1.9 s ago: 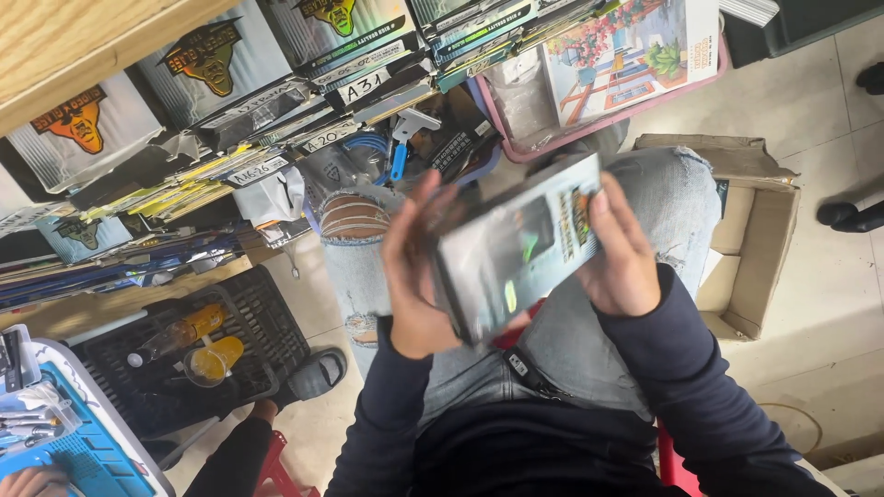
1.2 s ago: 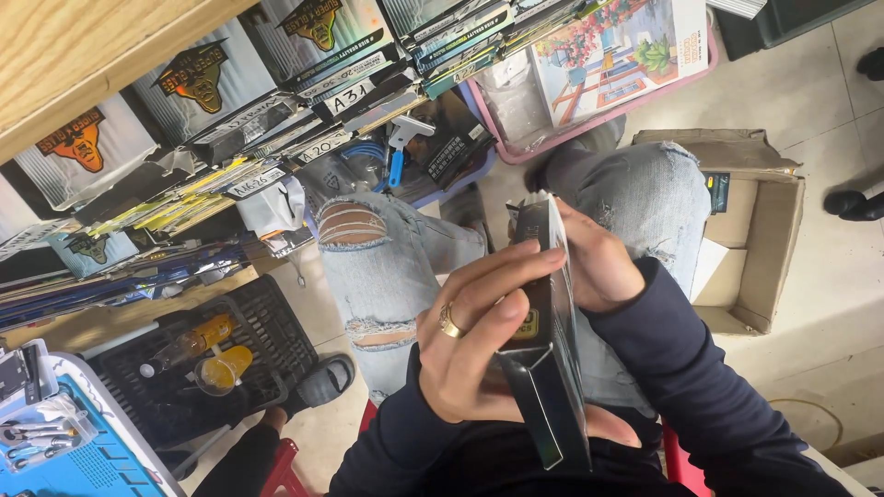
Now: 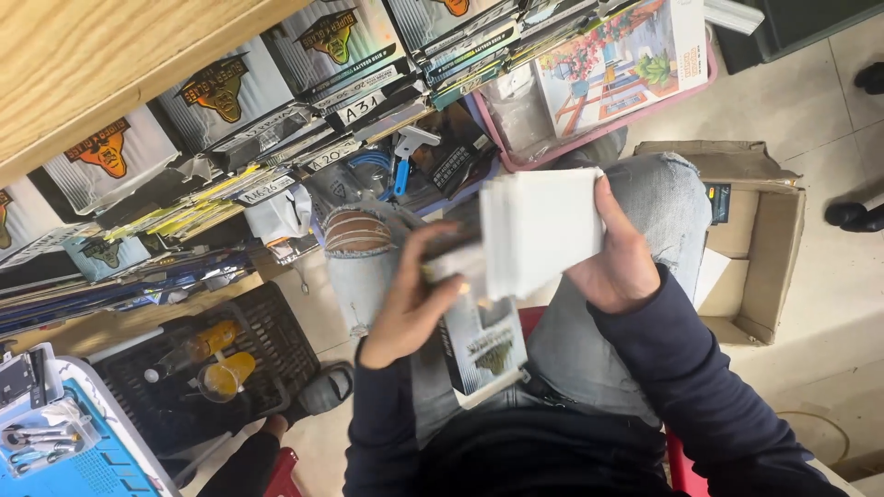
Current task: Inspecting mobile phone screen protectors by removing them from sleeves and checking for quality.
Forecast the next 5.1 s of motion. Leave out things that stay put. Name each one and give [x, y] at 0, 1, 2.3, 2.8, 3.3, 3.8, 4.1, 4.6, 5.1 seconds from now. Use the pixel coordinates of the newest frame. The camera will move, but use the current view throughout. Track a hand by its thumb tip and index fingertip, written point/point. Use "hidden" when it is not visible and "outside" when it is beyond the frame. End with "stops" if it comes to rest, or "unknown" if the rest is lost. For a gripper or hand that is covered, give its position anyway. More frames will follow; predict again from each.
printed screen protector retail box: [478, 324] [495, 300] [709, 294] stops
stack of white sleeved screen protectors: [541, 228] [430, 199] [462, 224] [469, 233] [525, 231] [511, 302] [513, 289] [486, 257] [480, 233]
white protective sleeve: hidden hidden hidden hidden hidden hidden [534, 293] [565, 248] [539, 254]
left hand: [461, 280]/[453, 225] [427, 224]/[420, 214] [448, 235]/[431, 186] [440, 243]/[432, 201] [402, 225]/[430, 220] [522, 321]/[553, 303] [517, 310]/[527, 277] [500, 259]/[483, 205] [471, 235]/[489, 226]
right hand: [599, 171]/[545, 178] [505, 290]/[509, 275] [744, 246]/[745, 255] [524, 263]/[481, 256] [601, 205]/[587, 202] [519, 287]/[513, 219] [526, 252]/[540, 211] [628, 191]/[638, 177] [598, 200]/[595, 189]

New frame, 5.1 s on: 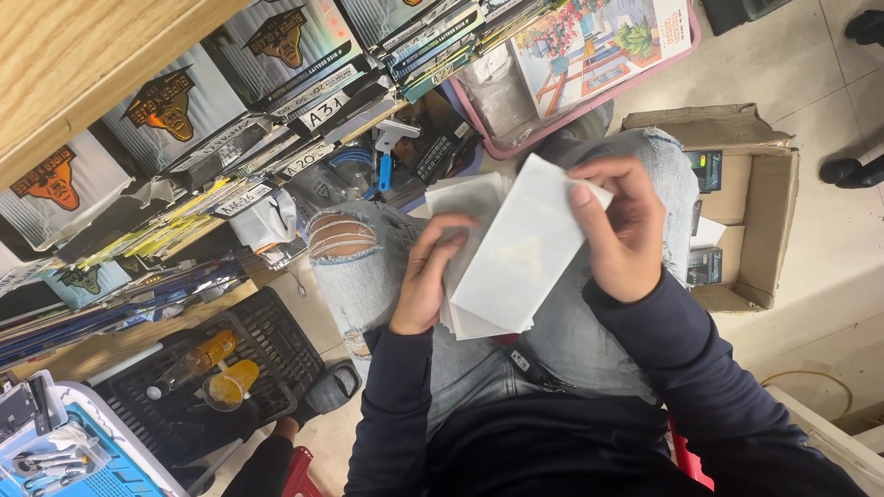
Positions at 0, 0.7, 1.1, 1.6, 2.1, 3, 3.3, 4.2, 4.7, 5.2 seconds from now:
stack of white sleeved screen protectors: [467, 228] [480, 273] [480, 267] [480, 273] [490, 266] [496, 287] stops
white protective sleeve: [528, 246] [511, 274] [511, 275] [512, 270] [500, 278] [504, 280] [496, 277] [474, 263] [499, 280] [487, 271]
black screen protector with gold logo: hidden hidden hidden [541, 193] [617, 164] [555, 204] [543, 194] [491, 162] [543, 198] [516, 176]
left hand: [457, 230]/[475, 220] [521, 280]/[505, 285] [523, 279]/[508, 283] [523, 277]/[515, 278] [514, 256]/[504, 274] [504, 271]/[504, 288] [491, 262]/[494, 279] [457, 240]/[476, 248] [490, 267]/[490, 283] [480, 250]/[490, 262]
right hand: [583, 185]/[580, 173] [537, 201]/[520, 205] [529, 212]/[523, 220] [555, 189]/[545, 192] [691, 171]/[679, 140] [610, 172]/[607, 135] [594, 182]/[587, 123] [522, 251]/[479, 250] [604, 177]/[602, 109] [533, 233]/[496, 198]

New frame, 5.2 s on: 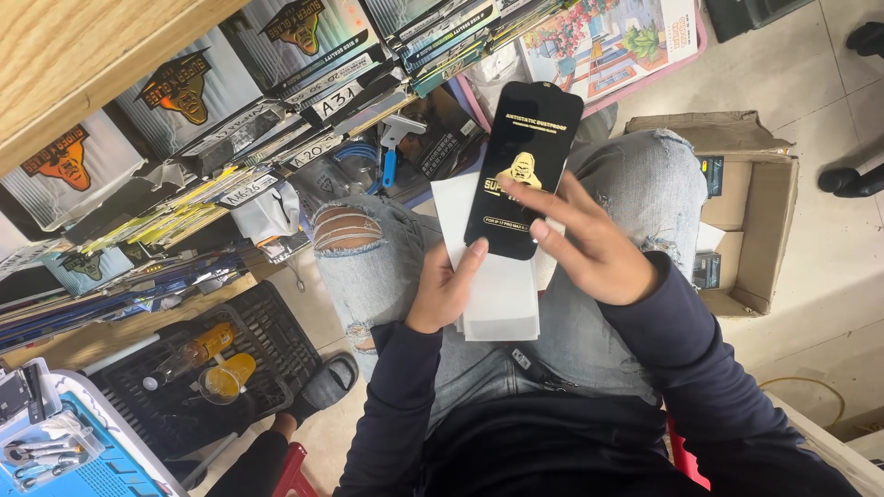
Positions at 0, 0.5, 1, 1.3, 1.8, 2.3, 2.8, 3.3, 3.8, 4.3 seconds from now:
stack of white sleeved screen protectors: [497, 276] [493, 277] [489, 293] [489, 284] [488, 279] [488, 296] [484, 281] [486, 291] [490, 278] [493, 272]
black screen protector with gold logo: [524, 170] [511, 161] [545, 198] [535, 182] [526, 171] [549, 205] [529, 173] [547, 188] [530, 173] [521, 165]
left hand: [484, 244]/[494, 256] [474, 244]/[483, 259] [496, 262]/[493, 283] [492, 252]/[490, 269] [483, 246]/[489, 262] [500, 263]/[497, 282] [487, 248]/[489, 265] [496, 259]/[492, 279] [487, 248]/[490, 266] [480, 244]/[487, 260]
right hand: [540, 225]/[504, 189] [528, 225]/[486, 221] [606, 168]/[615, 104] [550, 202]/[535, 148] [520, 241]/[485, 233] [588, 175]/[590, 117] [515, 247]/[484, 214] [575, 195]/[542, 180] [541, 215]/[520, 165] [531, 234]/[499, 229]

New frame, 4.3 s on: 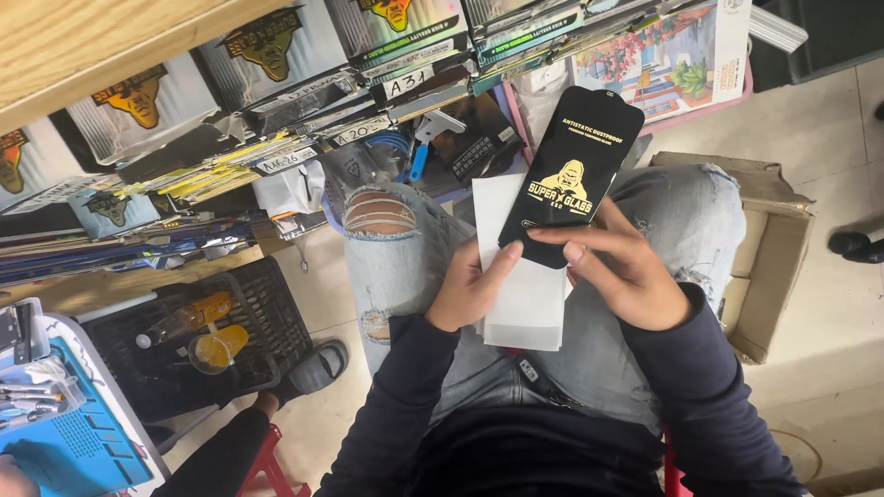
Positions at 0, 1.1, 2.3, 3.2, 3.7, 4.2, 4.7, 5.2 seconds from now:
black screen protector with gold logo: [570, 178] [564, 173] [591, 195] [576, 183] [586, 200] [581, 190] [565, 172] [597, 205]
left hand: [513, 250]/[516, 268] [507, 242]/[509, 265] [527, 256]/[525, 274] [518, 250]/[517, 271] [520, 259]/[519, 277] [515, 256]/[518, 270] [506, 243]/[515, 259] [532, 262]/[530, 277]
right hand: [574, 247]/[542, 238] [577, 242]/[542, 225] [569, 247]/[539, 227] [564, 255]/[535, 214] [620, 210]/[611, 160] [590, 231]/[590, 166] [563, 264]/[532, 239] [604, 223]/[599, 168]

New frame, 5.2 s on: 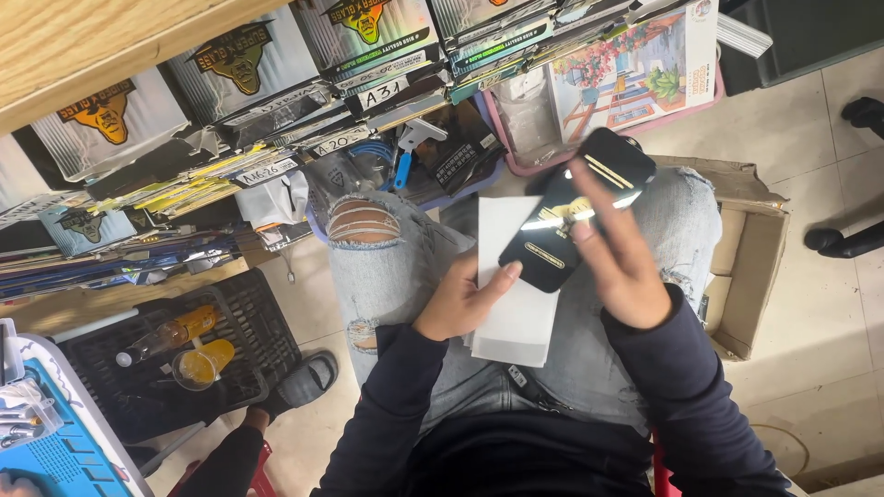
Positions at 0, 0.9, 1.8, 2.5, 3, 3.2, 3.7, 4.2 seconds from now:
stack of white sleeved screen protectors: [511, 293] [508, 287] [497, 264] [521, 267] [502, 257] [505, 257] [498, 256] [494, 254]
white protective sleeve: [515, 276] [508, 273] [509, 281] [535, 303] [527, 303] [531, 302] [526, 300] [525, 297]
black screen protector with gold logo: [576, 210] [565, 197] [609, 194] [665, 187] [623, 195] [591, 214] [563, 228] [553, 220]
left hand: [515, 268]/[515, 283] [506, 265]/[503, 282] [507, 250]/[505, 268] [544, 274]/[536, 286] [541, 269]/[540, 281] [547, 266]/[548, 277] [538, 265]/[545, 269] [531, 263]/[540, 265]
right hand: [583, 228]/[576, 174] [604, 216]/[650, 144] [598, 210]/[618, 177] [651, 207]/[695, 170] [618, 212]/[637, 174] [586, 229]/[598, 190] [591, 219]/[619, 166] [583, 229]/[590, 182]

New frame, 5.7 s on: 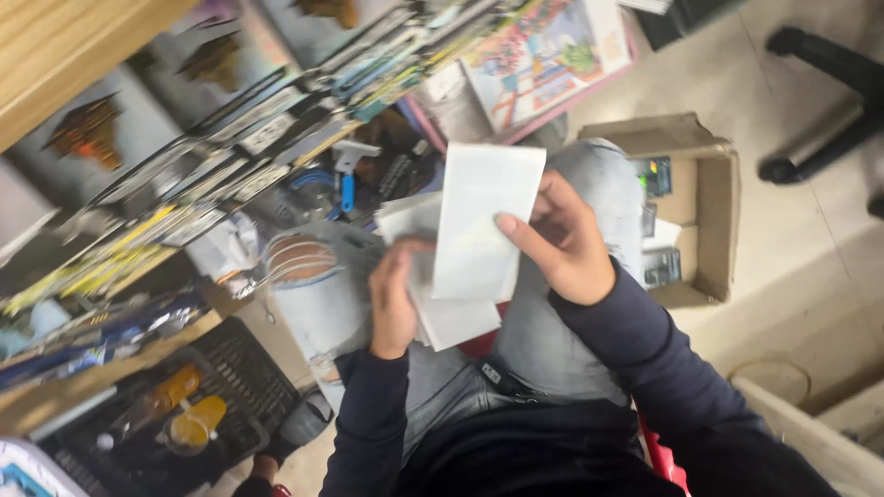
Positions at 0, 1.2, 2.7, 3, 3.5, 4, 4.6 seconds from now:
stack of white sleeved screen protectors: [431, 276] [460, 253] [413, 266] [434, 267] [425, 266] [439, 270] [441, 274]
white protective sleeve: [486, 221] [645, 283] hidden hidden hidden hidden hidden
white protective sleeve: hidden hidden [469, 258] [476, 253] [474, 272] [483, 285] [465, 258]
black screen protector with gold logo: hidden hidden hidden hidden hidden [521, 203] [570, 169]
left hand: [400, 250]/[427, 252] [439, 240]/[452, 240] [446, 257]/[416, 210] [482, 278]/[471, 252] [478, 291]/[457, 287] [486, 295]/[476, 295] [448, 256]/[460, 253]
right hand: [502, 222]/[508, 200] [653, 291]/[671, 295] [498, 206]/[501, 166] [515, 203]/[513, 179] [520, 193]/[511, 201] [551, 180]/[545, 182] [633, 182]/[667, 152]

